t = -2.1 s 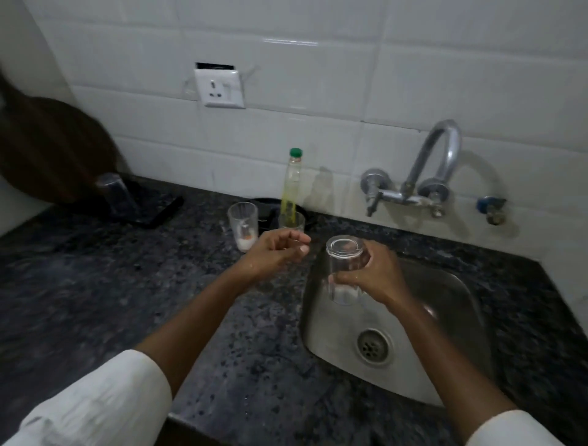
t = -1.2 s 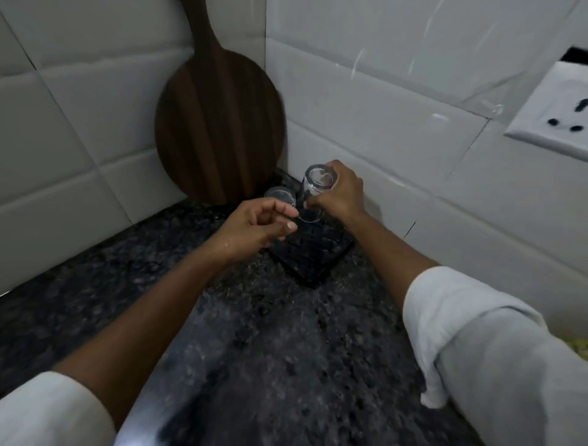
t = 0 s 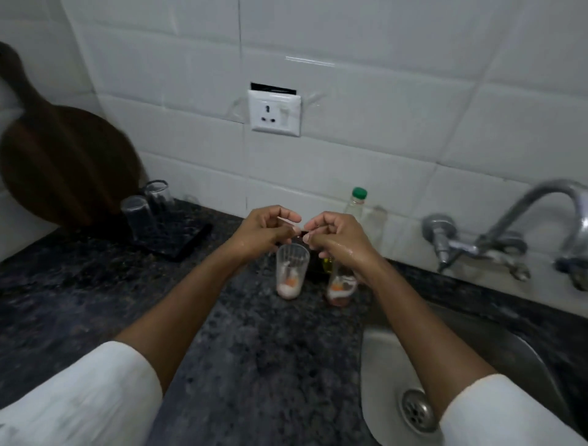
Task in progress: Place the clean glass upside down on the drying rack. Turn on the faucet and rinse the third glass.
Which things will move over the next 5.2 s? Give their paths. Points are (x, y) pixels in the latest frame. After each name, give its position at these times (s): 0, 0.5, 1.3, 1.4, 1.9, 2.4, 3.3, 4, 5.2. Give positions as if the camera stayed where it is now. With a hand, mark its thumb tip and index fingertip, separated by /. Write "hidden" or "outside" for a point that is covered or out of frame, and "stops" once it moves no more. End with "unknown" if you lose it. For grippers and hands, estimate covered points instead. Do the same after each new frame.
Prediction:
clear drinking glass: (341, 285) (344, 281) (495, 326) (509, 331) (509, 326) (516, 325) (500, 319) (488, 326) (487, 329)
left hand: (295, 230)/(298, 223) (317, 249)/(321, 243) (463, 267)/(434, 283) (467, 260)/(435, 272) (459, 249)/(436, 275) (454, 249)/(442, 274) (482, 314)/(502, 325) (475, 311)/(487, 321) (480, 318)/(485, 330)
right hand: (306, 239)/(307, 233) (327, 293)/(357, 262) (468, 323)/(496, 312) (481, 330)/(508, 318) (484, 326)/(508, 311) (489, 325)/(514, 313) (490, 320)/(481, 318) (473, 330)/(461, 325) (476, 353)/(465, 340)

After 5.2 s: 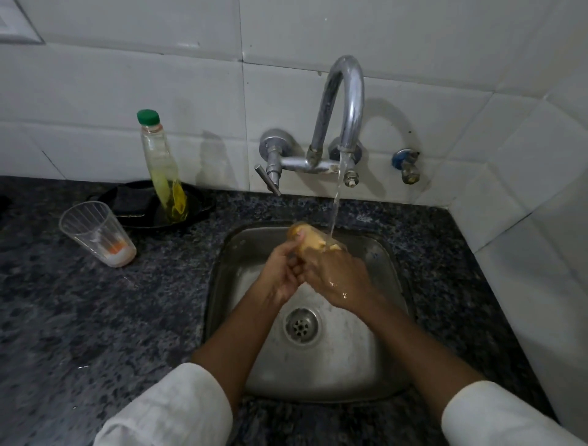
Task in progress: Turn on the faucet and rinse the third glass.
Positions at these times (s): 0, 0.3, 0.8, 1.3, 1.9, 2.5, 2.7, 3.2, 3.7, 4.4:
left hand: (309, 236)/(318, 245) (332, 255)/(307, 232) (312, 240)/(318, 254) (305, 243)/(320, 252) (313, 233)/(318, 248) (315, 231)/(320, 243) (309, 232)/(323, 238) (306, 227)/(324, 247) (302, 235)/(320, 244) (335, 267)/(318, 234)
right hand: (304, 271)/(300, 260) (333, 258)/(321, 256) (308, 271)/(303, 263) (304, 257)/(295, 257) (314, 270)/(307, 258) (305, 263)/(304, 257) (308, 245)/(298, 249) (307, 271)/(304, 264) (302, 244)/(296, 253) (331, 247)/(311, 247)

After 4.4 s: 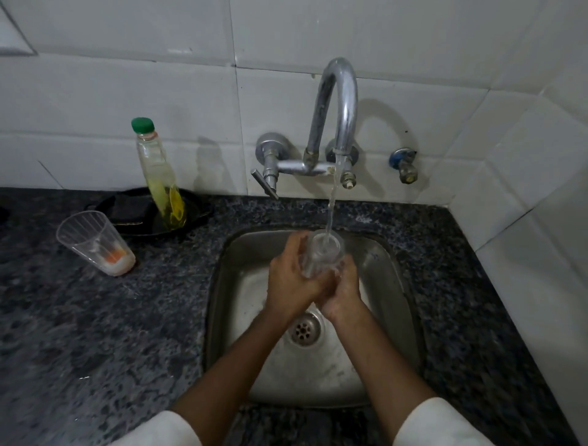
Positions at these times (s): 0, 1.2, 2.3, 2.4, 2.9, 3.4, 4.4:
clear drinking glass: (322, 255) (322, 257) (321, 261) (321, 264) (322, 256) (321, 264) (253, 259)
left hand: (335, 270)/(316, 237) (341, 281)/(334, 248) (339, 287)/(333, 253) (334, 287)/(337, 264) (345, 278)/(329, 250) (335, 293)/(335, 264) (269, 274)/(254, 239)
right hand: (331, 249)/(310, 250) (325, 233)/(322, 250) (322, 238)/(325, 256) (321, 238)/(322, 255) (322, 236)/(327, 257) (317, 237)/(322, 258) (289, 220)/(283, 226)

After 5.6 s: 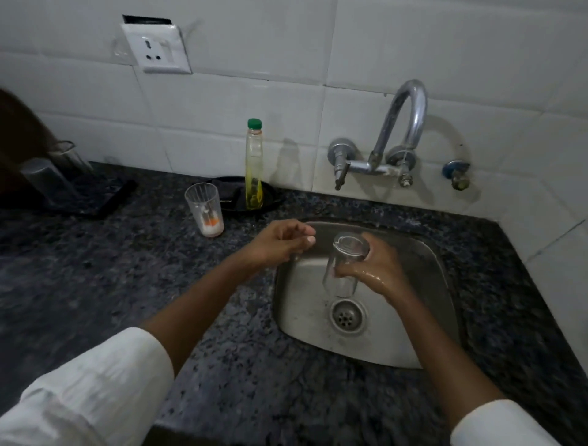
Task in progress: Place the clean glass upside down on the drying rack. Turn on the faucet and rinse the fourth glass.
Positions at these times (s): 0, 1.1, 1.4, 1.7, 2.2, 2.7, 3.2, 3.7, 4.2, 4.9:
clear drinking glass: (345, 265) (91, 160) (94, 162) (91, 164) (91, 164) (91, 164) hidden hidden hidden hidden
ribbed clear tumbler: (206, 210) (206, 210) (206, 210) (206, 210) (206, 210) (209, 210) (344, 230) (379, 234) (379, 228) (377, 226)
left hand: (311, 242)/(312, 238) (39, 159)/(42, 154) (42, 158)/(46, 154) (64, 155)/(63, 149) (167, 166)/(165, 160) (180, 177)/(181, 173) (325, 174)/(308, 197) (350, 165)/(331, 191) (338, 167)/(329, 187) (362, 221)/(382, 231)
right hand: (332, 274)/(345, 251) (63, 162)/(81, 148) (69, 171)/(88, 155) (94, 158)/(103, 149) (191, 173)/(197, 164) (191, 214)/(206, 202) (323, 235)/(344, 221) (366, 239)/(383, 228) (366, 230)/(383, 219) (366, 221)/(389, 213)

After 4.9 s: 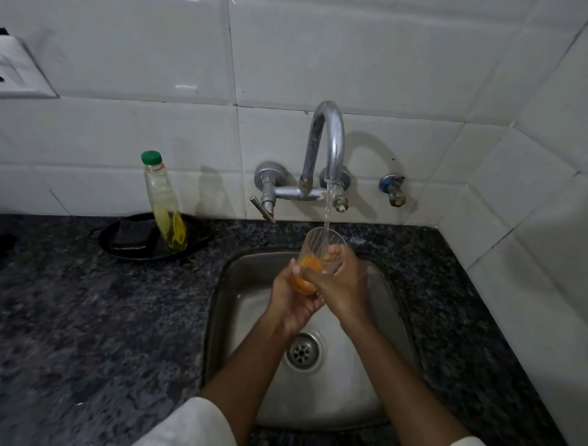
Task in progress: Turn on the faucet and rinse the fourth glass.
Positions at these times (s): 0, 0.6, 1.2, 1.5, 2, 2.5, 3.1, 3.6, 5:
ribbed clear tumbler: (316, 261) (307, 261) (311, 262) (318, 268) (310, 269) (316, 268) (315, 270) (309, 266) (308, 281)
left hand: (297, 260)/(322, 266) (292, 253)/(310, 258) (295, 253)/(312, 260) (302, 255)/(309, 262) (303, 252)/(315, 263) (303, 256)/(311, 266) (302, 258)/(306, 262) (298, 262)/(311, 268) (296, 270)/(314, 273)
right hand: (298, 266)/(324, 250) (295, 268)/(289, 262) (297, 264)/(293, 268) (301, 281)/(294, 276) (299, 290)/(297, 288) (298, 276)/(292, 274) (311, 289)/(305, 283) (304, 265)/(299, 271) (294, 284)/(291, 298)

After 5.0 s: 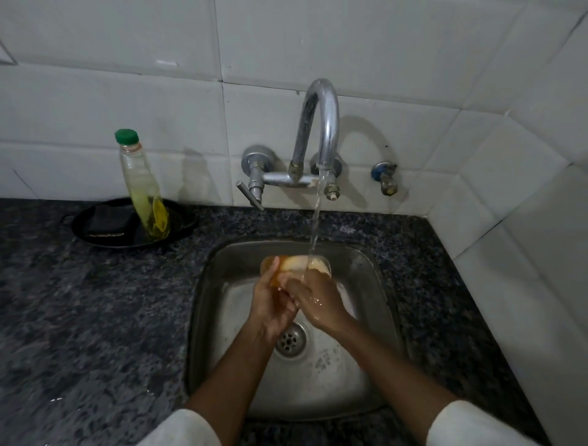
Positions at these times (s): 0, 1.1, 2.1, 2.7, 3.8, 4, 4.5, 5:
ribbed clear tumbler: (297, 270) (305, 268) (301, 262) (299, 258) (301, 270) (295, 266) stops
left hand: (285, 259)/(303, 263) (289, 255)/(302, 265) (293, 248)/(296, 259) (289, 254)/(300, 261) (298, 257)/(293, 263) (300, 255)/(276, 247) (314, 285)/(292, 251) (315, 284)/(305, 254)
right hand: (282, 275)/(279, 288) (295, 292)/(288, 286) (285, 278)/(274, 276) (290, 264)/(280, 271) (288, 297)/(286, 299) (303, 301)/(295, 272) (325, 256)/(313, 267) (301, 249)/(307, 264)

